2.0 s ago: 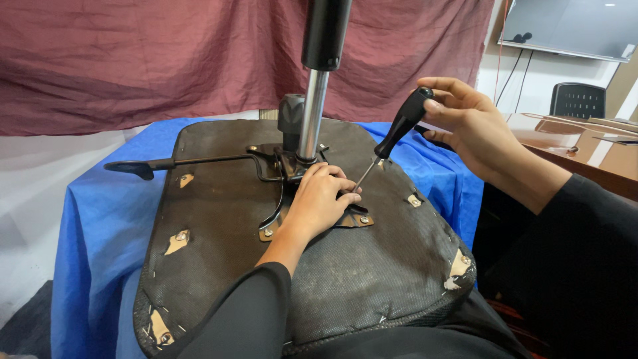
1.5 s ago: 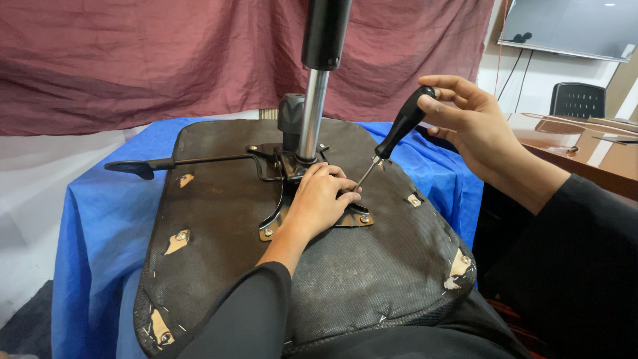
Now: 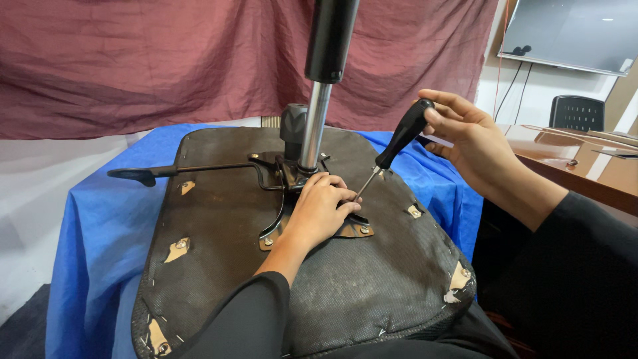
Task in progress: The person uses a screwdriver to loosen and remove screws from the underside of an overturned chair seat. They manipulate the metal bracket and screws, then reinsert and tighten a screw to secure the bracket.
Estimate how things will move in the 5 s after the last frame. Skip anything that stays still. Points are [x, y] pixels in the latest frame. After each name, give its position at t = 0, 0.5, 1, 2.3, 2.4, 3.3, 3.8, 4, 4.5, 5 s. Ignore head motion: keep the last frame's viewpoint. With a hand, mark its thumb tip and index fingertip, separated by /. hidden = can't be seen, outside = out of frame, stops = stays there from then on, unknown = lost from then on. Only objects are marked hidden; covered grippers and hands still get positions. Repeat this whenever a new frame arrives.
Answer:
right hand: [432, 113]/[422, 98] [428, 115]/[424, 101] [429, 111]/[426, 97] [438, 124]/[434, 100] [437, 123]/[431, 104] [434, 124]/[430, 102] [436, 117]/[436, 110] [440, 120]/[444, 101] [426, 115]/[421, 100] [427, 113]/[418, 98]

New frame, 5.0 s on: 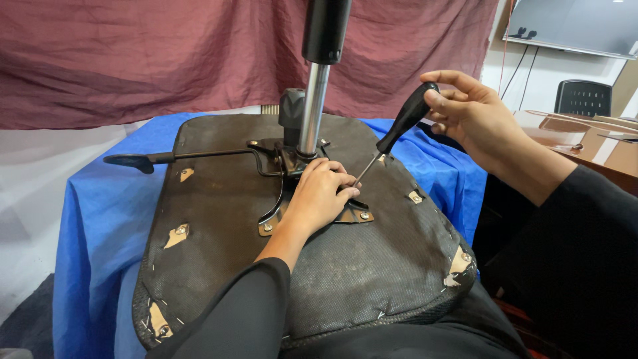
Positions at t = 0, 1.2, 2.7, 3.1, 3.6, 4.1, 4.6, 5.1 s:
right hand: [429, 94]/[420, 80] [429, 97]/[428, 83] [435, 98]/[431, 73] [433, 97]/[432, 71] [431, 100]/[424, 77] [433, 93]/[427, 82] stops

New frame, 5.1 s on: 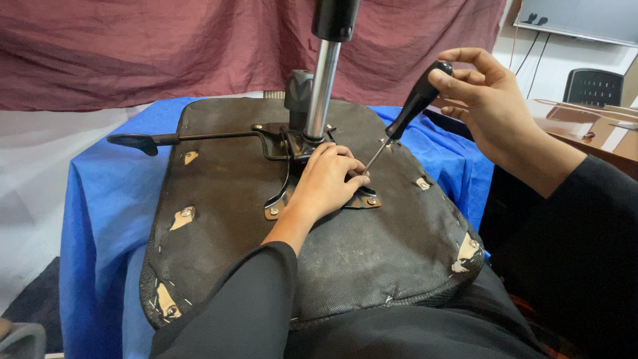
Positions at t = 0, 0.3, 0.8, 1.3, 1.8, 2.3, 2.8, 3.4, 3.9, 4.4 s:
black-handled screwdriver: [406, 118] [404, 115] [410, 119] [414, 124] [416, 126] [407, 120] stops
right hand: [439, 78]/[440, 60] [439, 76]/[433, 54] [444, 76]/[438, 65] [452, 88]/[448, 82] [451, 111]/[439, 97] [446, 104]/[432, 79] [448, 95]/[438, 72] [452, 79]/[444, 73] [446, 75]/[433, 73] [438, 76]/[425, 62]

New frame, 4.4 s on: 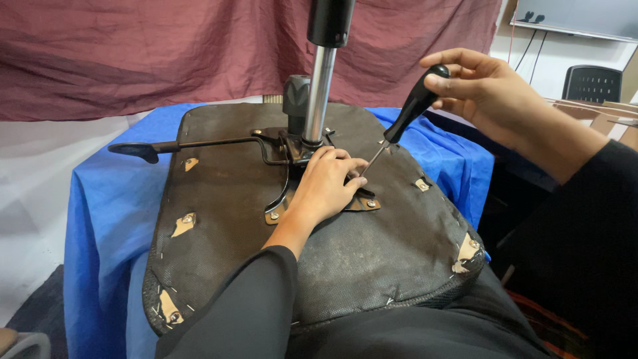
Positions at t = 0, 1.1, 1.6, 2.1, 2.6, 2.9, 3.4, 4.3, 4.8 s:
black-handled screwdriver: [403, 122] [369, 111] [360, 118] [410, 125] [427, 131] [433, 133] [429, 152] [418, 173] [414, 173]
left hand: [364, 179]/[366, 167] [364, 174]/[352, 177] [367, 181]/[361, 177] [369, 186]/[362, 179] [383, 238]/[368, 198] [357, 235]/[343, 202] [294, 213]/[275, 188] [299, 309]/[297, 247] [202, 287]/[208, 272]
right hand: [433, 80]/[420, 67] [359, 124]/[358, 111] [365, 133]/[363, 122] [406, 144]/[379, 144] [406, 149]/[395, 148] [403, 149]/[398, 149] [397, 160]/[399, 158] [399, 182]/[388, 184] [396, 180]/[386, 182]

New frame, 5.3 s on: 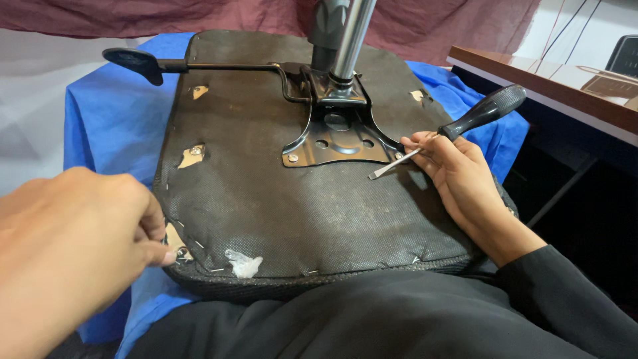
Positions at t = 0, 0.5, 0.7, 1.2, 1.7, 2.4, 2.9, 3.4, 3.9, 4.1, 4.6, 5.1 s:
black-handled screwdriver: [454, 130] [461, 129] [538, 111] [561, 134] [555, 123] [506, 108] [456, 98] [466, 106] [447, 101] [444, 88] [422, 78] [415, 73]
left hand: [161, 257]/[152, 240] [179, 244]/[145, 253] [173, 251]/[147, 260] [171, 255]/[150, 247] [178, 257]/[168, 226] [190, 220]/[172, 198] [365, 166]/[364, 161] [379, 163]/[381, 158] [431, 152]/[424, 146] [440, 127]/[442, 132] [426, 123]/[429, 116] [426, 114]/[427, 110]
right hand: [430, 137]/[416, 139] [450, 131]/[435, 139] [520, 114]/[507, 120] [538, 156]/[530, 152] [533, 150]/[527, 135] [485, 121]/[474, 113] [442, 109]/[429, 106] [463, 113]/[444, 116] [443, 108]/[429, 112] [440, 95]/[424, 98] [569, 88]/[568, 83] [603, 116]/[602, 114]

